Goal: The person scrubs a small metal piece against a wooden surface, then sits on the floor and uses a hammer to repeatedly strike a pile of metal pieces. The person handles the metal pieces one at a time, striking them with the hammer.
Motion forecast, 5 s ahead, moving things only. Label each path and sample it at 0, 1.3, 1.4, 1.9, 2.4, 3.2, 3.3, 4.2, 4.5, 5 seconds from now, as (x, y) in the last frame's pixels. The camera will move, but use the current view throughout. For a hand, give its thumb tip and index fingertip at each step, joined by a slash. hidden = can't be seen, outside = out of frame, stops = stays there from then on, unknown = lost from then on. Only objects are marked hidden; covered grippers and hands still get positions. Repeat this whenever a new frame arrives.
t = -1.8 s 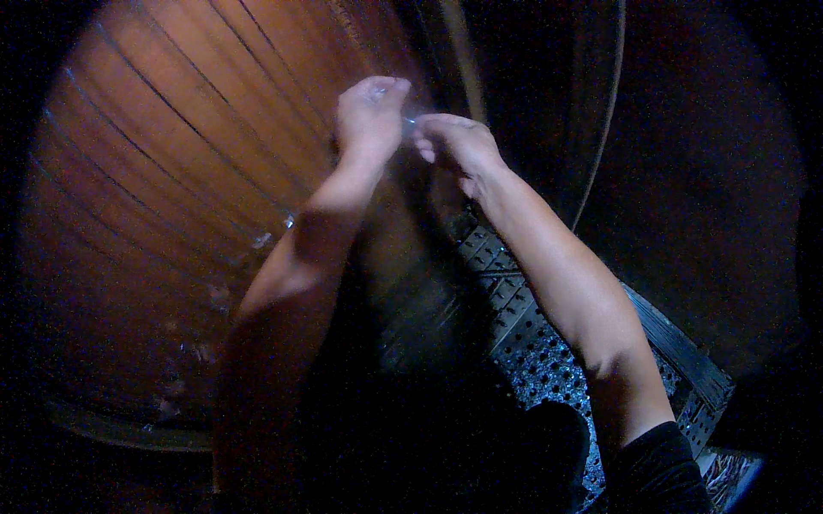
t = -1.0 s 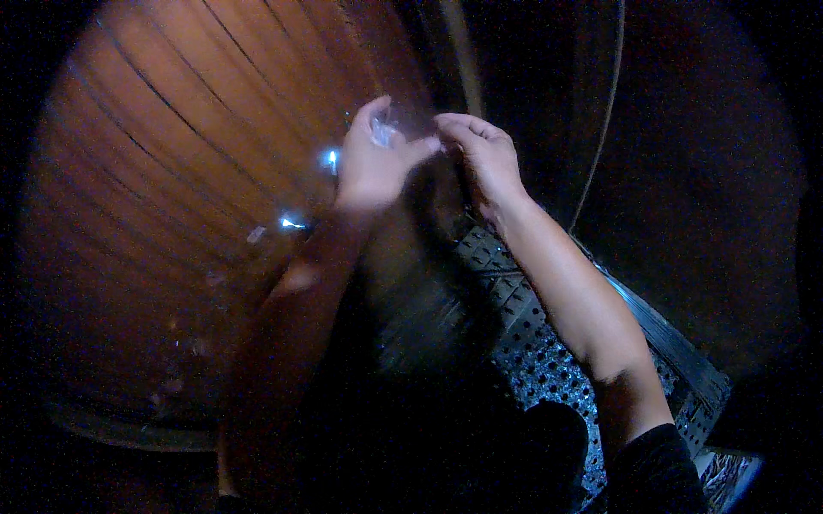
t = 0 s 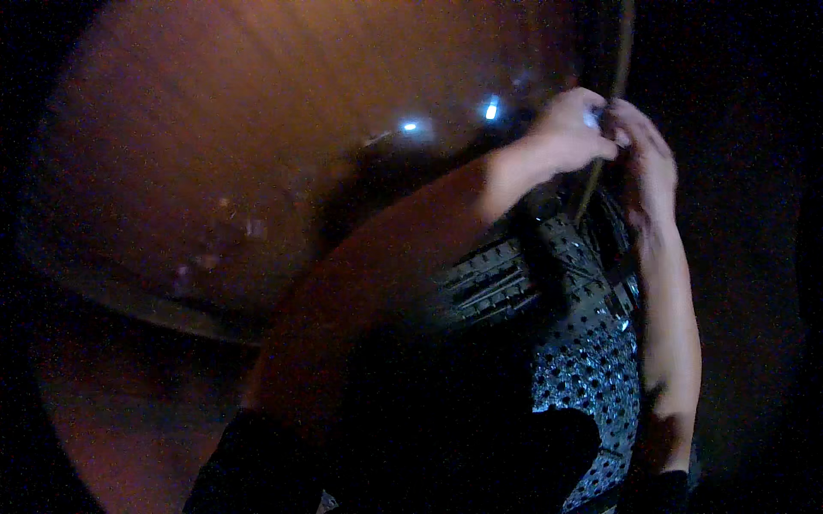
bunch of small clear tape pieces: (590, 118) (574, 167) (536, 148) (487, 63) (480, 48) (517, 48) (518, 50) (541, 141) (552, 143) (544, 138)
left hand: (611, 151)/(598, 107) (606, 195)/(594, 146) (579, 163)/(568, 133) (511, 55)/(473, 36) (514, 36)/(504, 44) (552, 44)/(544, 48) (555, 49)/(546, 52) (562, 173)/(554, 117) (574, 178)/(569, 121) (578, 166)/(570, 132)
right hand: (629, 113)/(617, 104) (622, 158)/(612, 155) (608, 141)/(599, 139) (549, 96)/(544, 96) (540, 98)/(536, 99) (566, 94)/(556, 89) (566, 95)/(556, 91) (544, 143)/(546, 143) (560, 141)/(553, 145) (597, 119)/(584, 116)

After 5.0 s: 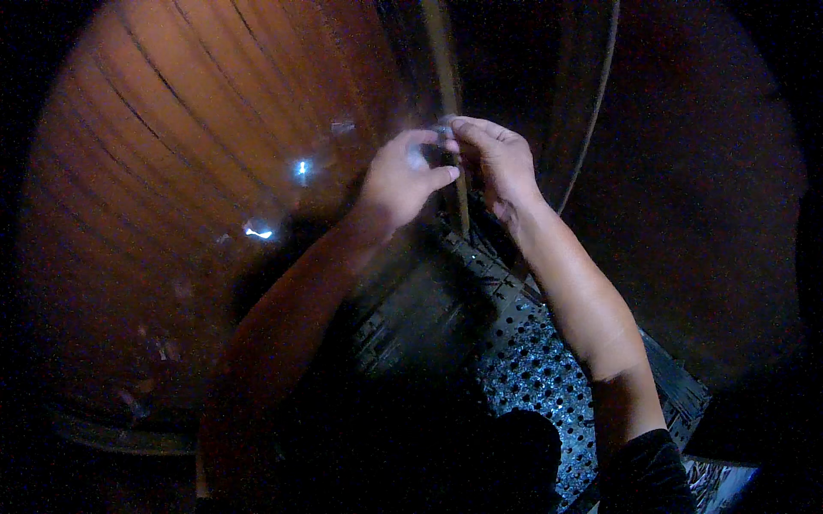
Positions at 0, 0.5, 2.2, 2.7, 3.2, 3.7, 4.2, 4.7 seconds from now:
bunch of small clear tape pieces: (417, 155) (397, 89) (406, 93) (428, 249) (445, 395) (473, 368) hidden hidden
left hand: (451, 173)/(440, 143) (419, 81)/(378, 67) (439, 88)/(431, 90) (412, 292)/(445, 294) (406, 387)/(437, 365) (465, 366)/(475, 349) (396, 489)/(383, 476) outside
right hand: (461, 126)/(450, 126) (448, 113)/(441, 113) (445, 114)/(438, 113) (485, 294)/(475, 292) (448, 380)/(441, 366) (485, 368)/(481, 368) (558, 262)/(562, 260) (509, 282)/(523, 275)

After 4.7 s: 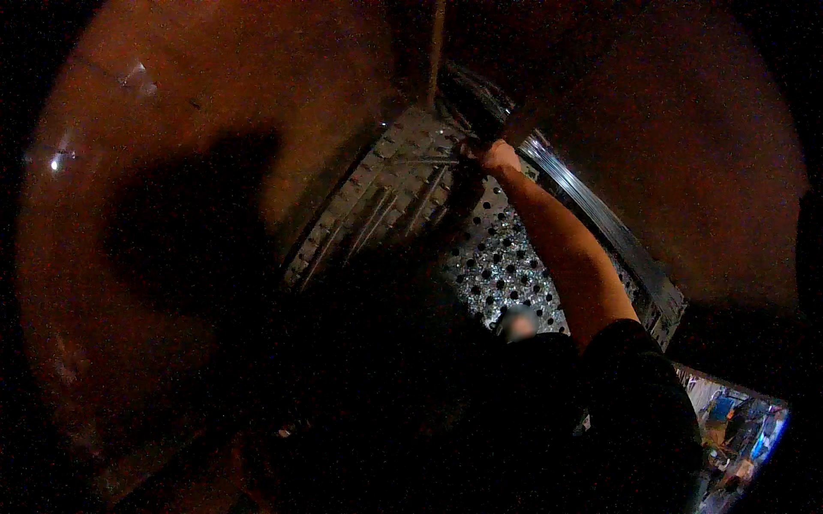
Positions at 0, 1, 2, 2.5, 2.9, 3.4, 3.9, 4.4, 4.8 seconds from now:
left hand: (276, 438)/(261, 420) (339, 401)/(336, 379) (220, 442)/(232, 421) outside unknown
right hand: (473, 151)/(490, 151) (508, 393)/(518, 381) outside unknown

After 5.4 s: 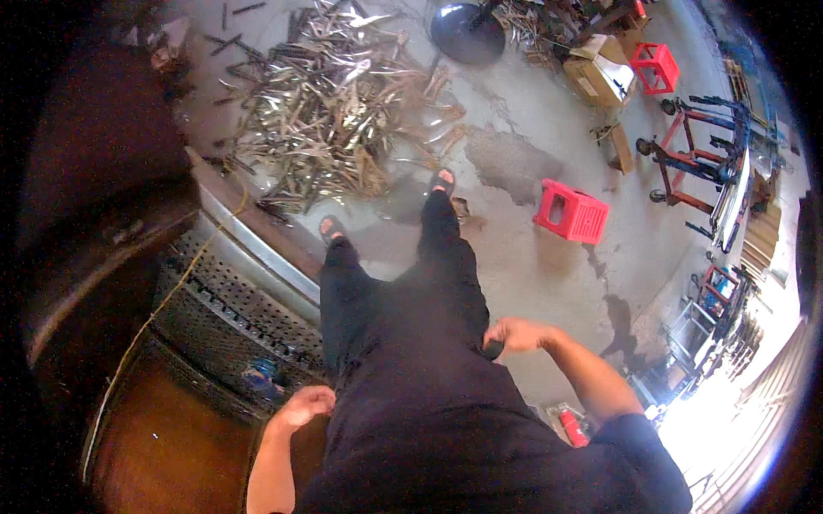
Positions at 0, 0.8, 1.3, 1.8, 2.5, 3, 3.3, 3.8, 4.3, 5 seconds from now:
low wooden stool: (616, 146) (616, 146) (616, 146) (616, 146) (616, 153) (622, 185) (646, 210) (562, 275) (451, 252) hidden
left hand: (340, 414)/(341, 410) (408, 406)/(410, 403) (366, 414)/(360, 410) (431, 365)/(424, 364) (497, 299)/(493, 307) (482, 310)/(482, 314) (448, 312)/(441, 310) (390, 333)/(381, 332) (351, 299)/(333, 305) (340, 321)/(339, 319)
right hand: (493, 354)/(491, 349) (536, 305)/(534, 310) (519, 334)/(517, 339) (590, 230)/(591, 232) (616, 140)/(613, 134) (646, 185)/(644, 181) (664, 214)/(666, 206) (567, 272)/(567, 260) (476, 238)/(476, 234) (442, 206)/(441, 203)

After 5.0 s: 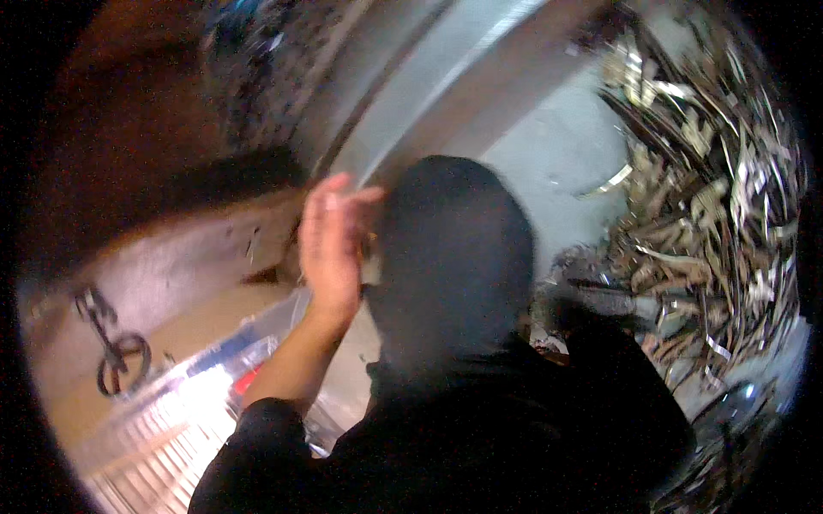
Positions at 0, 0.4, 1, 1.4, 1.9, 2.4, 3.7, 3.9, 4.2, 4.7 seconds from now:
black utility knife: hidden hidden (423, 237) (380, 190) (741, 406) (736, 430) (699, 387) (700, 394) (677, 382) (655, 381)
metal plier half: hidden hidden hidden hidden hidden hidden (712, 289) (594, 353) (553, 366) (553, 397)
left hand: (339, 205)/(348, 188) (392, 290)/(387, 284) (423, 247)/(415, 240) (362, 212)/(348, 174) unknown
right hand: (562, 360)/(564, 353) (673, 342)/(673, 337) (694, 349)/(696, 333) unknown

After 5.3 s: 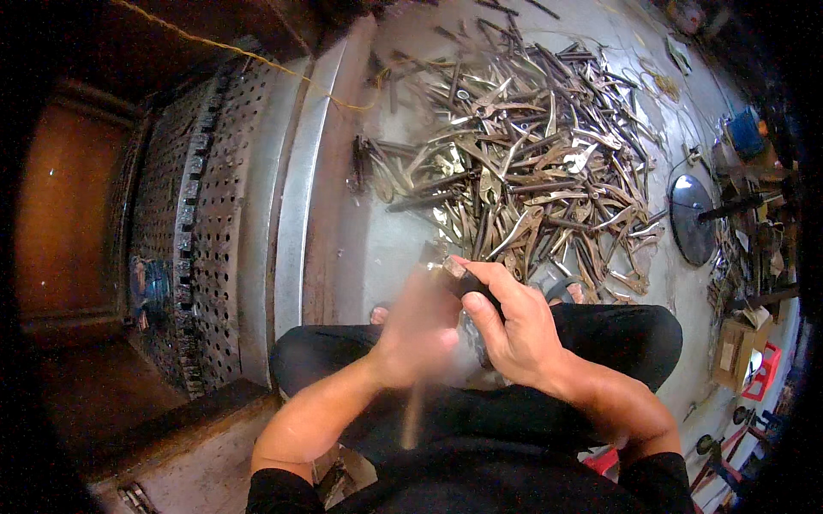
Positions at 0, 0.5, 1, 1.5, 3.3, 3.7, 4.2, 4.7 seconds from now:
black utility knife: (468, 285) (462, 280) (463, 280) (464, 281) (479, 304) (495, 324) (537, 265) (567, 236)
metal plier half: (424, 337) (419, 340) (415, 342) (425, 343) (459, 304) (478, 282) (234, 262) hidden
left hand: (454, 333)/(463, 274) (450, 331)/(462, 264) (450, 330)/(465, 288) (453, 328)/(461, 265) (474, 317)/(471, 271) (495, 318)/(460, 241) (192, 232)/(200, 236) (148, 239)/(151, 241)
right hand: (468, 298)/(461, 259) (463, 293)/(458, 267) (467, 293)/(461, 272) (465, 289)/(458, 284) (479, 316)/(469, 270) (500, 291)/(490, 254) (540, 235)/(526, 217) (587, 213)/(570, 202)

